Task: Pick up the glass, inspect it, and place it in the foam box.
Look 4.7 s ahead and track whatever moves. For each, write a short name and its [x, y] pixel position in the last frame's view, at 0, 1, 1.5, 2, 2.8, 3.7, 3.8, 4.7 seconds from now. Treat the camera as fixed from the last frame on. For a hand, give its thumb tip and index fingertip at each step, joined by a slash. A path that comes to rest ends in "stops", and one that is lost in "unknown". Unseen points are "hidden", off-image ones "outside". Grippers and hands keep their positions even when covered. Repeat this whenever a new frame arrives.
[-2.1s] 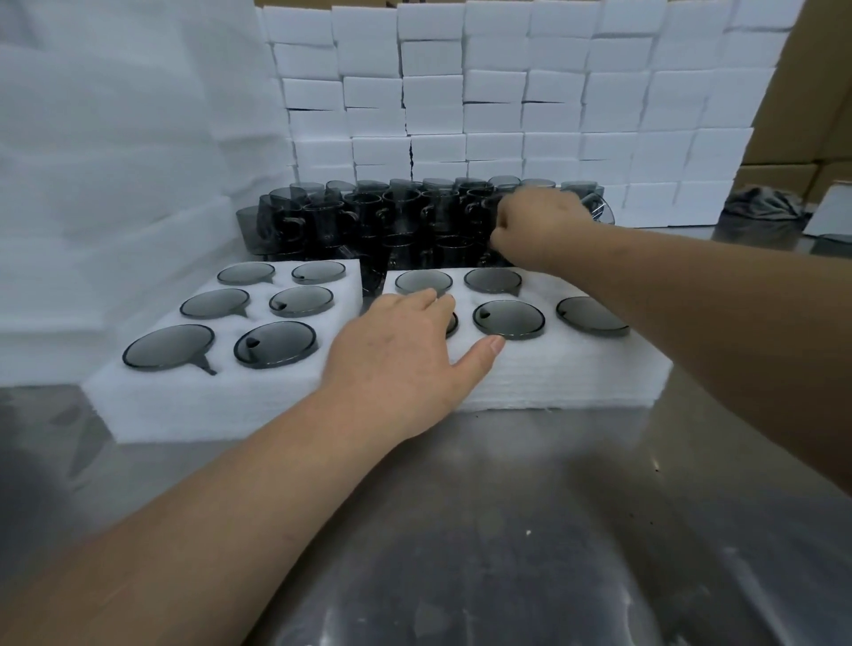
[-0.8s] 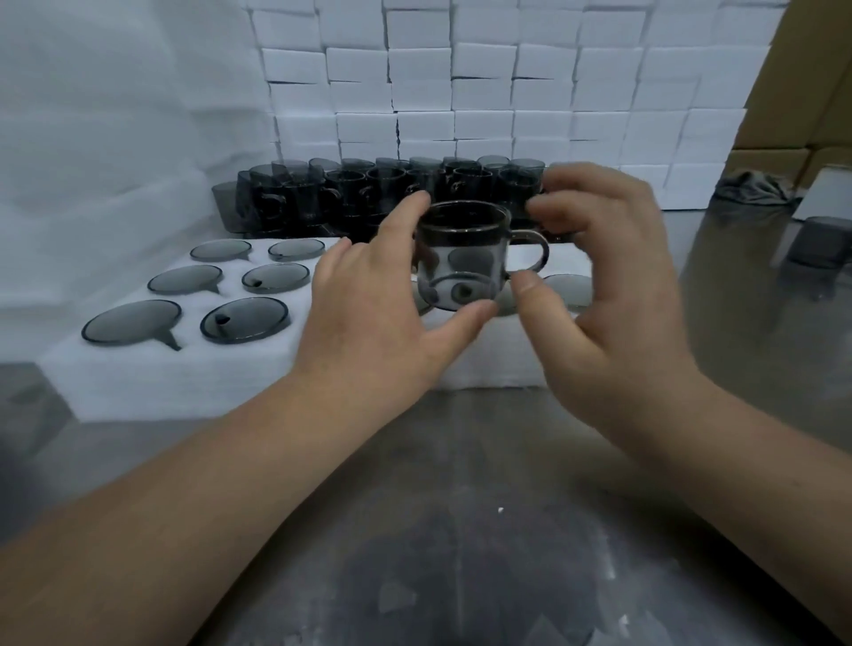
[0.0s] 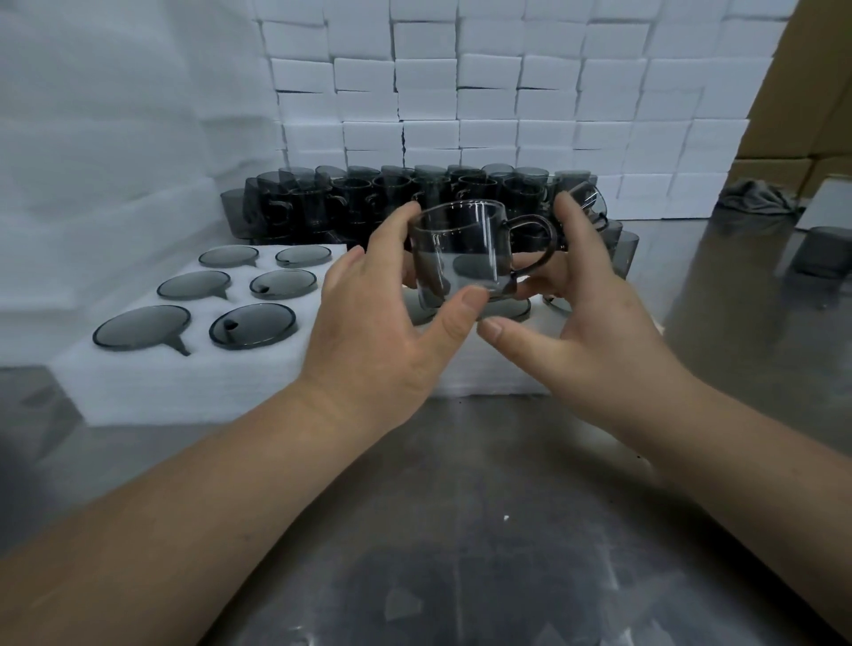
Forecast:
smoky glass mug: [462, 253] [494, 265] [503, 268] [502, 268] [502, 271] [509, 254] [509, 255] [514, 261]
left hand: [487, 275]/[432, 200] [468, 273]/[456, 188] [498, 332]/[489, 205] [504, 323]/[470, 217] [475, 302]/[469, 206] [515, 311]/[452, 188] [517, 313]/[460, 197] [531, 314]/[479, 211]
right hand: [473, 328]/[545, 177] [485, 310]/[510, 208] [487, 319]/[526, 183] [478, 319]/[515, 185] [496, 302]/[526, 191] [491, 303]/[552, 171] [493, 302]/[559, 170] [474, 313]/[550, 185]

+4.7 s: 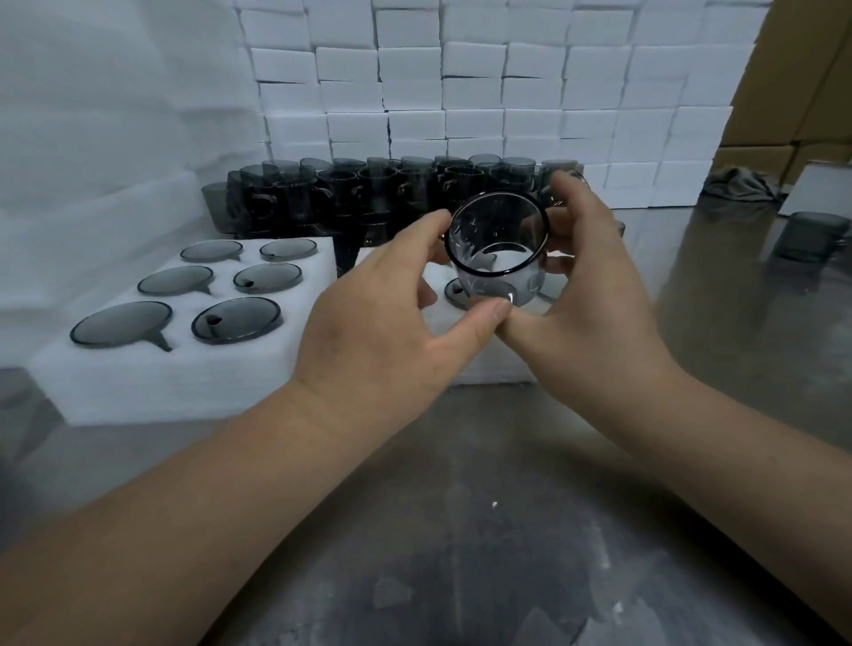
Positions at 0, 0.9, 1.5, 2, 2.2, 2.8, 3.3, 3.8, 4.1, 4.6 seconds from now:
smoky glass mug: [498, 248] [417, 243] [408, 249] [417, 258] [422, 258] [442, 251] [475, 269] [579, 208] [585, 206] [589, 216]
left hand: [514, 300]/[462, 198] [455, 263]/[369, 171] [443, 264]/[367, 187] [452, 274]/[392, 184] [453, 272]/[388, 182] [485, 291]/[400, 181] [491, 309]/[425, 180] [481, 346]/[456, 266] stops
right hand: [460, 301]/[532, 171] [486, 317]/[515, 170] [498, 279]/[508, 189] [521, 247]/[507, 224] [505, 266]/[497, 232] [525, 247]/[532, 193] [448, 304]/[479, 207] [577, 198]/[614, 164] [592, 195]/[600, 171] [592, 200]/[587, 210]

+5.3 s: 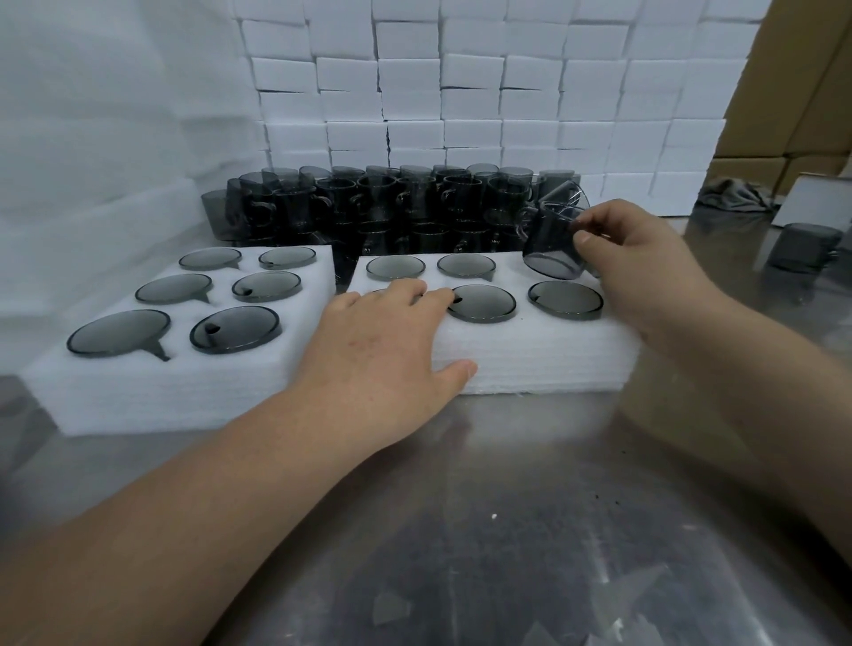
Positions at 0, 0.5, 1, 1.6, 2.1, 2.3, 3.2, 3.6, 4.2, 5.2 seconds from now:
smoky glass mug: [554, 241] [548, 245] [540, 244] [540, 245] [541, 244] [541, 244] [539, 245] [539, 249] [536, 256] [536, 263]
right hand: [571, 228]/[565, 233] [551, 234]/[545, 236] [544, 244]/[532, 225] [555, 237]/[546, 246] [542, 240]/[550, 247] [548, 236]/[551, 249] [557, 258]/[551, 254] [526, 241]/[555, 242] [492, 223]/[529, 219] [490, 217]/[516, 228]

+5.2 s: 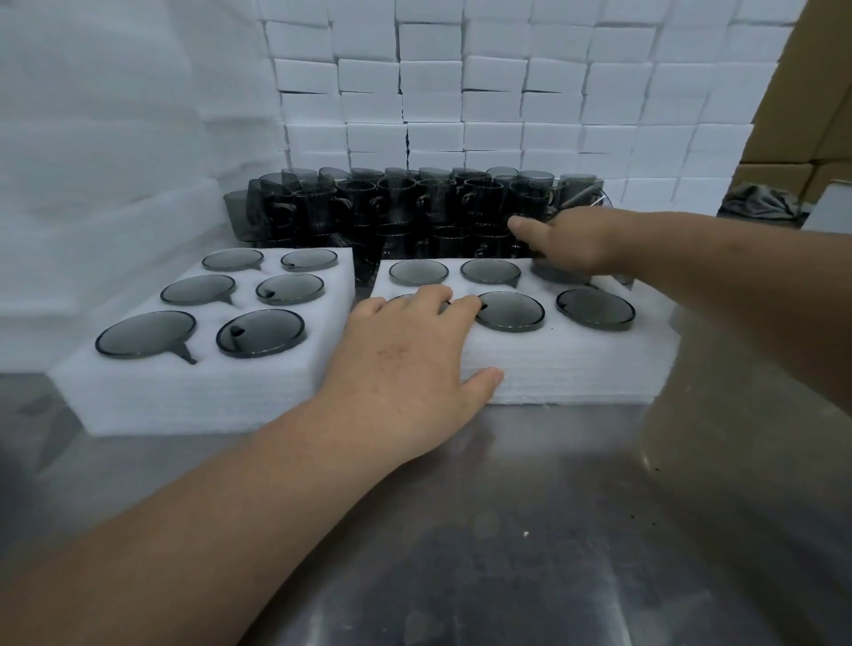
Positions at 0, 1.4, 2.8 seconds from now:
smoky glass mug: [560, 270] [561, 272] [610, 270]
white six-slot foam box: [519, 330] [519, 330] [556, 334]
left hand: [505, 359]/[480, 281] [506, 337]/[465, 264] [436, 273]/[406, 233]
right hand: [515, 223]/[540, 235] [569, 246]/[575, 264] [670, 250]/[643, 307]

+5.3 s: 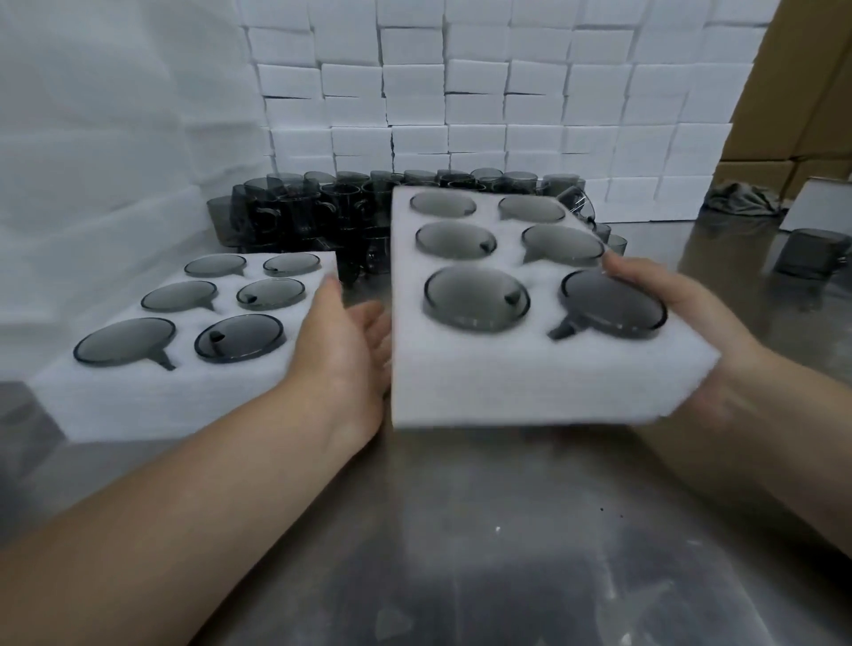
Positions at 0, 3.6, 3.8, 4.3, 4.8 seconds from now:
smoky glass mug: [612, 304] [210, 252] stops
white six-slot foam box: [532, 309] [152, 281] stops
right hand: [601, 250]/[583, 269] [177, 337]/[220, 269] [177, 333]/[222, 268] [172, 337]/[216, 259] [338, 202]/[366, 169]

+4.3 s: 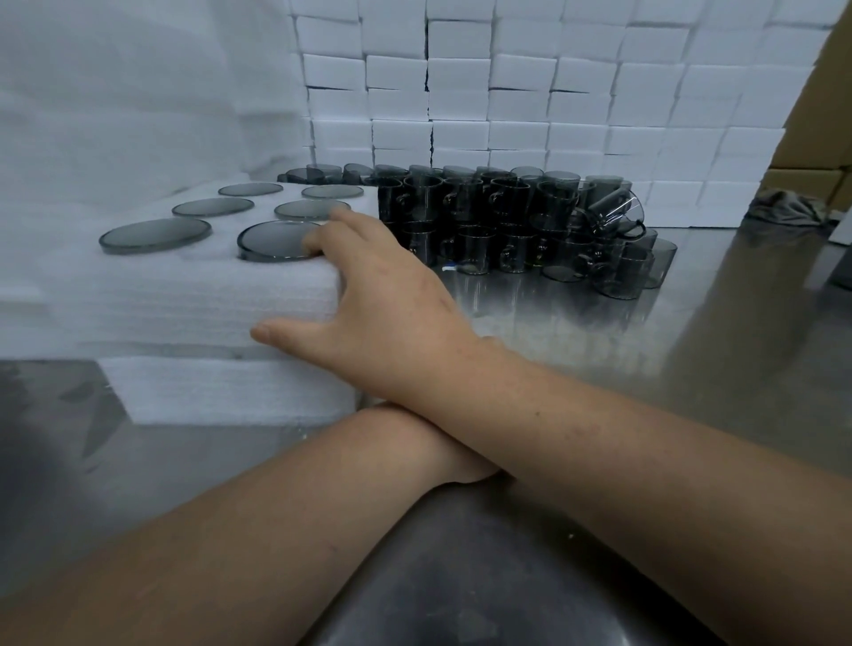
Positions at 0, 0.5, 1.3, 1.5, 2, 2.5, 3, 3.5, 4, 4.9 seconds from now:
smoky glass mug: [624, 270] [624, 270] [620, 263] [614, 231] [540, 317] [533, 312] [540, 299] [565, 289] [541, 304] [514, 303]
right hand: [244, 324]/[284, 248] [407, 194]/[430, 161] [588, 272]/[620, 252] [590, 243]/[617, 237] [555, 352]/[540, 312] [530, 361]/[548, 260] [557, 350]/[534, 312] [557, 308]/[558, 303] [533, 339]/[527, 303] [555, 340]/[540, 294]

